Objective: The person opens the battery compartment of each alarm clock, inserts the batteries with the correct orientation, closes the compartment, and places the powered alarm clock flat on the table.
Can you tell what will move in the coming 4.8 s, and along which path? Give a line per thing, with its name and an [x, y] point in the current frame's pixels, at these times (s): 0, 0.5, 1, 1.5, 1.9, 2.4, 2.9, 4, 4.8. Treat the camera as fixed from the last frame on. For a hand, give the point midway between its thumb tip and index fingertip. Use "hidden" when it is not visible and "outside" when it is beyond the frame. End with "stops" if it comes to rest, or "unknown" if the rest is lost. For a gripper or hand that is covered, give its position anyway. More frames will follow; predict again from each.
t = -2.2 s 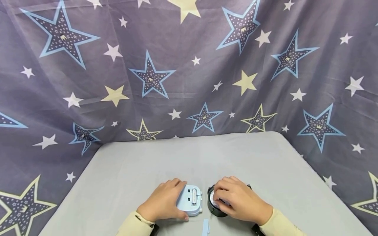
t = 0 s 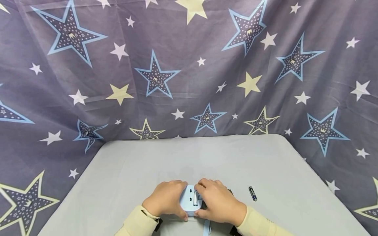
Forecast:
right hand: [190, 198] [190, 198] [190, 199] [190, 200] [190, 200] [190, 201] [190, 201] [192, 202] [200, 226]

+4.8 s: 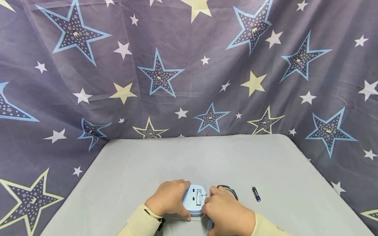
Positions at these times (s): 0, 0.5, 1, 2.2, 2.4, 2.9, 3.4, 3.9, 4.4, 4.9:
light blue battery cover: [210, 226] [209, 228] [209, 226] [200, 198] stops
right hand: [204, 226] [203, 229] [205, 227] [194, 199] [193, 197] [193, 193] [193, 195] [193, 196] [196, 188] [196, 190]

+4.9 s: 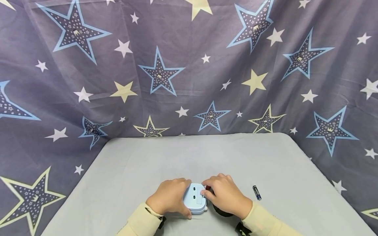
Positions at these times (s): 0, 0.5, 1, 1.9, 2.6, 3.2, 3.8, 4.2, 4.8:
light blue square alarm clock: [194, 199] [194, 199] [194, 199] [195, 198] [195, 198] [193, 194] [187, 191] [184, 184] [177, 181]
left hand: [186, 199] [187, 198] [187, 198] [187, 197] [189, 195] [188, 190] [186, 184] [182, 174] [174, 171]
right hand: [196, 188] [197, 188] [196, 188] [201, 179] [203, 170] [203, 171] [202, 172] [202, 174] [202, 176]

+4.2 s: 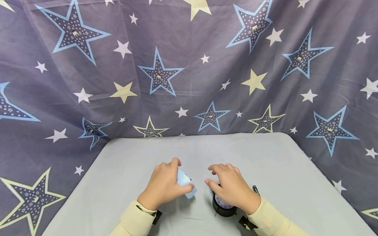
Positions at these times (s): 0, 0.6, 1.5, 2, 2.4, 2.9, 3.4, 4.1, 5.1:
light blue square alarm clock: [183, 184] [177, 182] [172, 182] stops
left hand: [181, 174] [173, 171] [169, 173] [170, 172] [170, 171] [170, 171] [171, 169] [194, 172] [207, 191]
right hand: [201, 174] [202, 176] [202, 179] [201, 180] [202, 181] [202, 180] [205, 177] [220, 172] [223, 183]

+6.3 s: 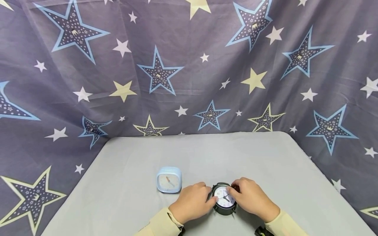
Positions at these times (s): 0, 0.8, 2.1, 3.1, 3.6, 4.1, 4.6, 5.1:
black twin-bell alarm clock: [224, 199] [224, 198] [221, 194] [218, 196] [218, 193] [221, 190] [220, 193] [219, 193]
left hand: [208, 195] [208, 197] [208, 189] [211, 178] [206, 185] [207, 195] [208, 194] [206, 192]
right hand: [224, 188] [223, 187] [222, 180] [222, 175] [228, 172] [229, 171] [228, 174] [224, 187]

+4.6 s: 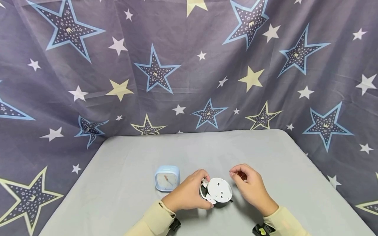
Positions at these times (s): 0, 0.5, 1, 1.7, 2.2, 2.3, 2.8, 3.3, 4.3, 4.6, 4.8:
right hand: [226, 172] [222, 185] [222, 190] [218, 188] [217, 187] [217, 187] [217, 185] [219, 187] [217, 189] stops

